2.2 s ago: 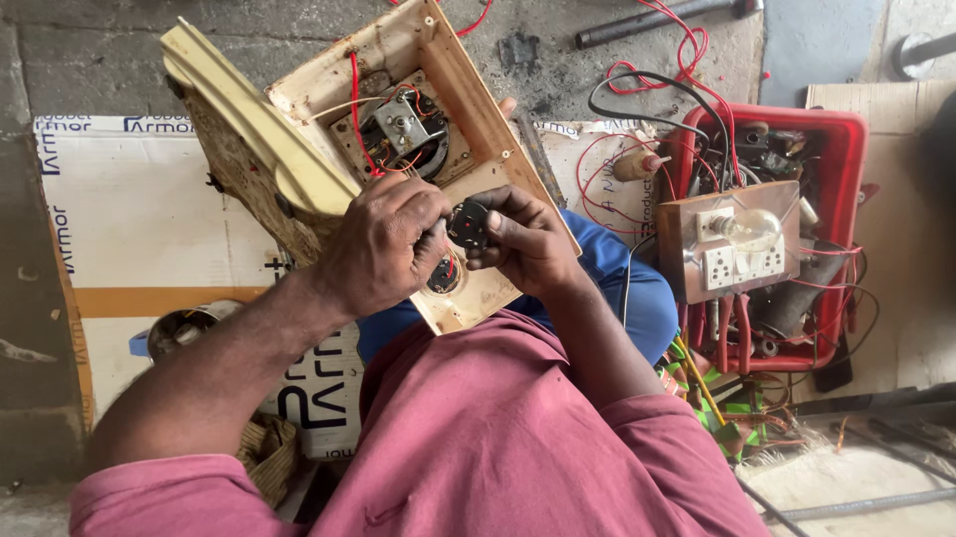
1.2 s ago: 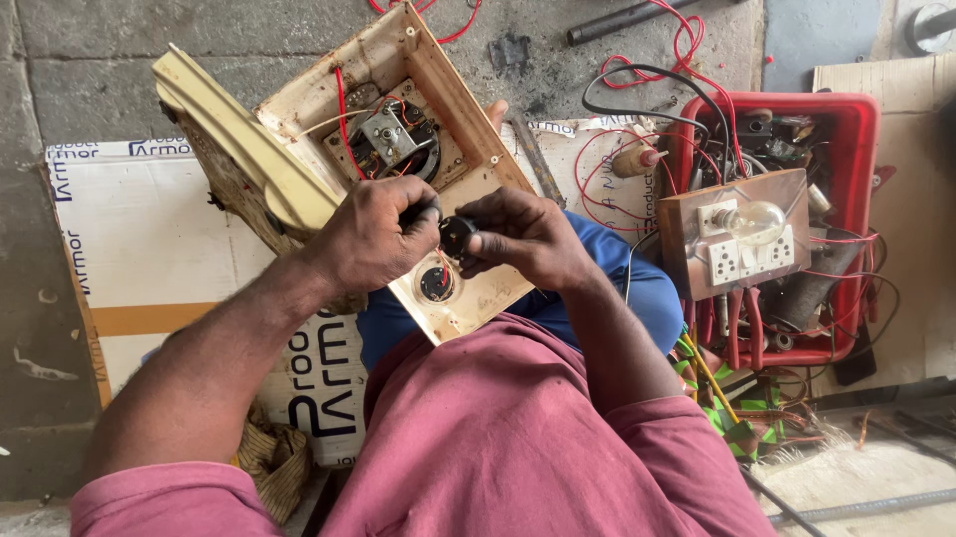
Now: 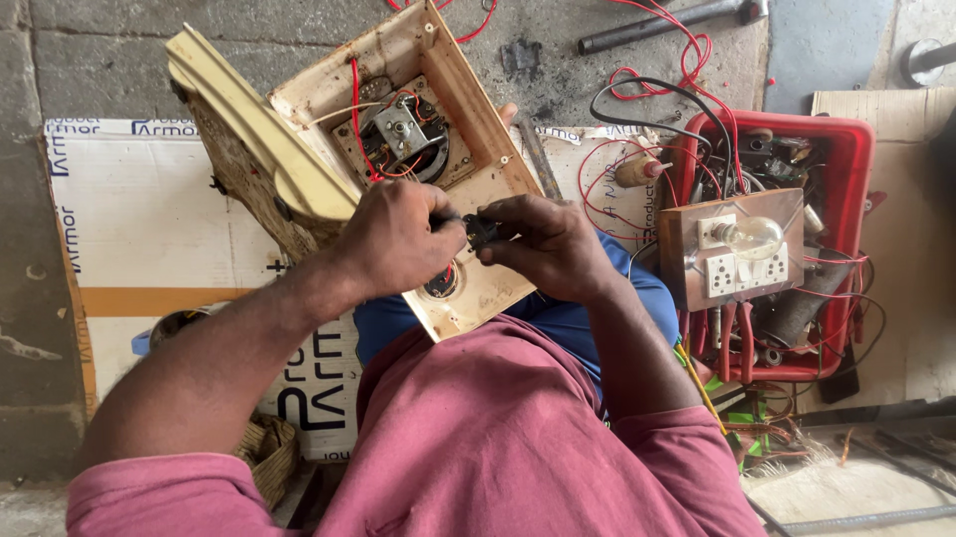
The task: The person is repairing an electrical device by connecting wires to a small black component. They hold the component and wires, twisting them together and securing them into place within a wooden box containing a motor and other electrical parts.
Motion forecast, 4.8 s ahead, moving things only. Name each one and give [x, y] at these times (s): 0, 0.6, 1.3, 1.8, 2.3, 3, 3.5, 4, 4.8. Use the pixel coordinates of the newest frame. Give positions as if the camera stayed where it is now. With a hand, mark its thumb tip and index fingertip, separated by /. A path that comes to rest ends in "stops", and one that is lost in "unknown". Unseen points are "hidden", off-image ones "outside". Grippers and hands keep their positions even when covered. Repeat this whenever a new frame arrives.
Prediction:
black round rotary switch: [480, 231] [481, 227] [506, 192] [478, 217] [481, 210] stops
thin beige wire: hidden hidden [389, 196] [389, 196] [416, 237] [440, 250] stops
left hand: [456, 226]/[450, 229] [465, 223]/[464, 205] [428, 229]/[426, 235] [423, 291]/[419, 281] [443, 286]/[423, 264] [432, 280]/[394, 221] [431, 283]/[407, 225] [436, 281]/[398, 223] [440, 255]/[404, 217]
right hand: [489, 255]/[484, 217] [501, 239]/[491, 208] [516, 192]/[515, 178] [480, 220]/[482, 198] [484, 209]/[486, 188] [444, 262]/[443, 258] [456, 262]/[465, 266] [443, 269]/[431, 258] [447, 280]/[438, 265]

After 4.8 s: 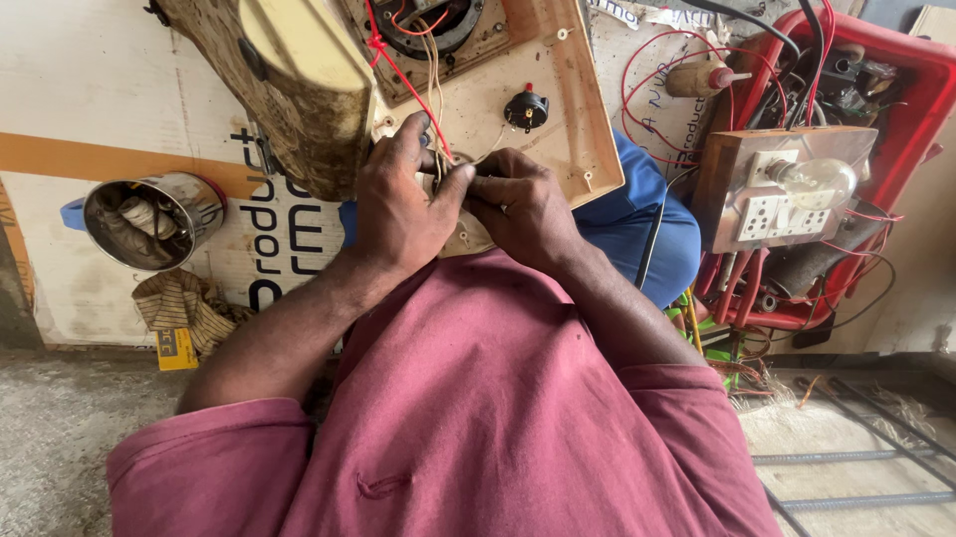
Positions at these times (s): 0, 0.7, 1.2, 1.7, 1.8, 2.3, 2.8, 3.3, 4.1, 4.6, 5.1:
knotted red wire: [376, 43] [361, 38] [397, 36] [403, 46] [407, 50] [413, 52] [402, 53] [416, 26] [408, 26] [391, 34] [394, 49]
left hand: [463, 173]/[425, 115] [460, 155]/[422, 117] [473, 178]/[437, 111] [457, 200]/[424, 116] [458, 204]/[427, 119] [450, 196]/[432, 122] [468, 194]/[435, 110] [486, 174]/[449, 88] [462, 174]/[435, 79] [450, 184]/[430, 123] [455, 185]/[433, 119]
right hand: [466, 204]/[459, 185] [445, 180]/[461, 186] [465, 194]/[473, 183] [468, 194]/[469, 175] [470, 193]/[468, 176] [470, 214]/[466, 193] [473, 185]/[494, 166] [486, 173]/[503, 157] [483, 176]/[505, 163] [476, 168]/[499, 149] [478, 172]/[498, 144]

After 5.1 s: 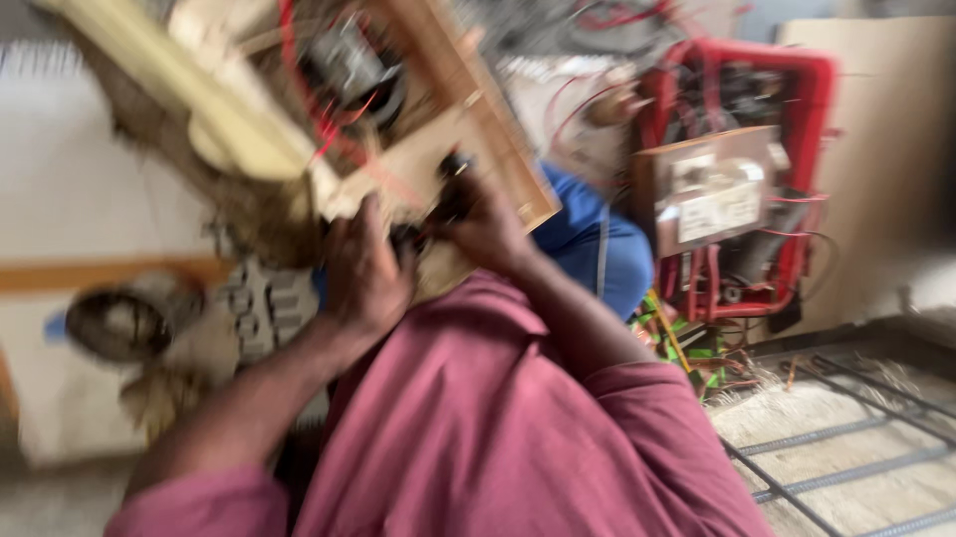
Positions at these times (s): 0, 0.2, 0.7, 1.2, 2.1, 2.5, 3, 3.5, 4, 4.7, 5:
knotted red wire: [329, 134] [328, 117] [323, 115] [316, 109] [324, 113] [323, 113] [324, 114] [315, 111] [321, 108] [316, 116] [320, 60]
left hand: [407, 242]/[374, 188] [401, 235]/[372, 180] [411, 237]/[380, 184] [404, 217]/[363, 171] [399, 230]/[351, 167] [401, 232]/[350, 169] [401, 234]/[349, 171] [406, 237]/[354, 171] [398, 236]/[352, 175] [403, 253]/[375, 198] [364, 229]/[352, 190]
right hand: [427, 226]/[440, 197] [435, 220]/[448, 194] [422, 226]/[418, 213] [432, 239]/[424, 224] [416, 227]/[429, 225] [419, 236]/[427, 229] [434, 228]/[446, 224] [427, 237]/[418, 217] [422, 232]/[418, 217] [398, 142]/[400, 150] [437, 115]/[428, 118]

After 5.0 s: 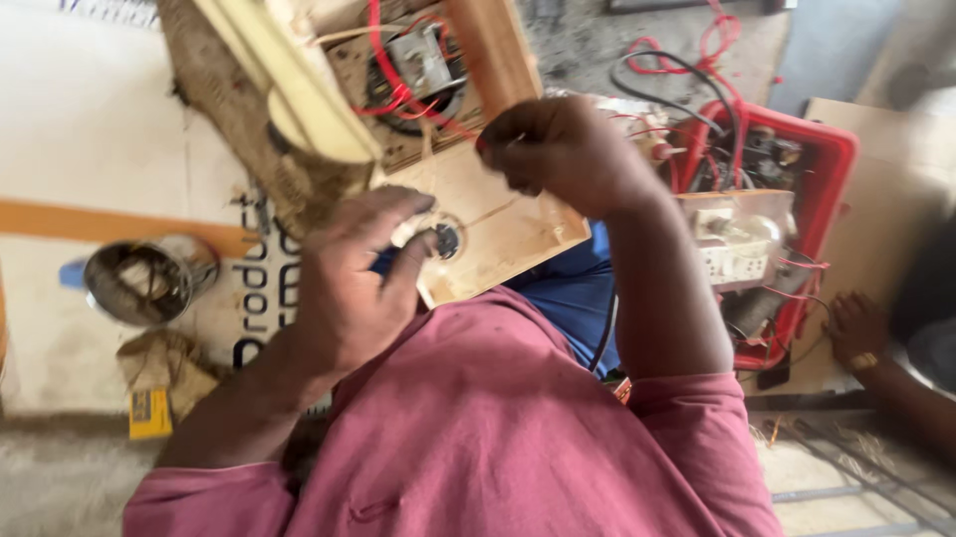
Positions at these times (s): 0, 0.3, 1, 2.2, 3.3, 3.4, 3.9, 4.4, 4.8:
black round rotary switch: hidden hidden [556, 154] hidden hidden hidden [545, 145] [506, 165] [498, 172]
knotted red wire: [403, 95] [411, 90] [457, 111] [477, 132] [446, 99] [436, 88] [435, 88] [389, 136] [400, 125]
thin beige wire: hidden hidden [527, 151] hidden hidden hidden hidden [493, 165] [464, 181]
left hand: [426, 244]/[423, 207] [490, 186]/[522, 145] [512, 177]/[515, 155] [500, 179]/[512, 158] [512, 148]/[533, 127] [523, 138]/[516, 130] [540, 145]/[542, 129] [503, 162]/[501, 154] [481, 154]/[482, 145]
right hand: [498, 150]/[488, 152] [494, 195]/[493, 179] [536, 202]/[540, 195] [531, 180]/[550, 193] [542, 135]/[572, 155] [545, 128]/[567, 159] [604, 122]/[586, 146] [489, 173]/[528, 144] [488, 195]/[502, 150]

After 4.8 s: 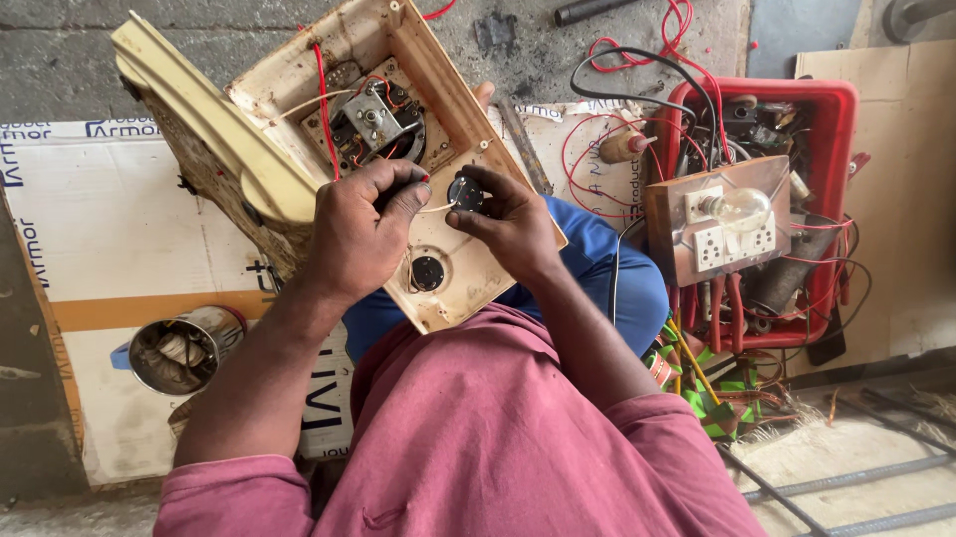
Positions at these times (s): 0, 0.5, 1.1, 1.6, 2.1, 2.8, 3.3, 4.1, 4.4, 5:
thin beige wire: [429, 210] [437, 212] [423, 217] [434, 226] [447, 230] [448, 233] [446, 235] [447, 238] [447, 239] [443, 246]
left hand: [422, 190]/[424, 180] [427, 209]/[427, 194] [402, 204]/[403, 192] [416, 202]/[416, 179] [432, 217]/[437, 196] [432, 220]/[437, 199] [436, 215]/[440, 189] [451, 237]/[453, 218] [440, 209]/[440, 199] [439, 217]/[434, 202]
right hand: [454, 220]/[464, 173] [473, 223]/[471, 167] [479, 214]/[491, 163] [509, 185]/[478, 151] [504, 182]/[464, 164] [499, 182]/[460, 168] [490, 186]/[456, 169] [490, 194]/[458, 171] [488, 197]/[455, 172] [480, 214]/[458, 178]

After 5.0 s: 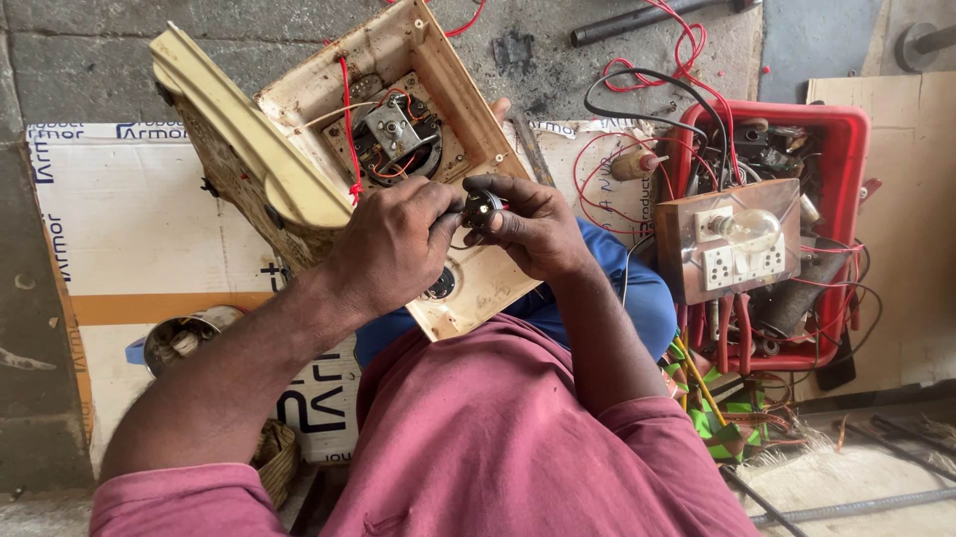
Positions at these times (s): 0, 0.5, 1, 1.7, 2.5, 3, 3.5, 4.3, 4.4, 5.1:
black round rotary switch: [481, 210] [473, 206] [470, 204] [463, 202] [465, 195] [463, 198] [454, 189] [475, 196] [474, 198] [482, 189]
knotted red wire: [356, 189] [355, 190] [357, 185] [361, 180] [358, 178] [363, 178] [361, 155] [353, 182] [357, 180] [356, 174]
thin beige wire: [457, 248] [460, 246] [459, 244] [457, 241] [455, 242] [445, 244] [421, 255] [444, 235] stops
left hand: [456, 219]/[452, 203] [452, 209]/[445, 190] [454, 222]/[442, 202] [441, 207]/[436, 195] [442, 205]/[437, 187] [437, 199]/[427, 195] [433, 181]/[422, 197] [445, 199]/[443, 183] [443, 200]/[442, 198] [443, 198]/[455, 177]
right hand: [495, 218]/[475, 182] [486, 210]/[467, 178] [476, 208]/[458, 183] [472, 192]/[449, 178] [473, 202]/[456, 171] [463, 225]/[450, 169] [455, 230]/[449, 205] [469, 226]/[465, 178] [467, 232]/[462, 189] [491, 220]/[479, 161]

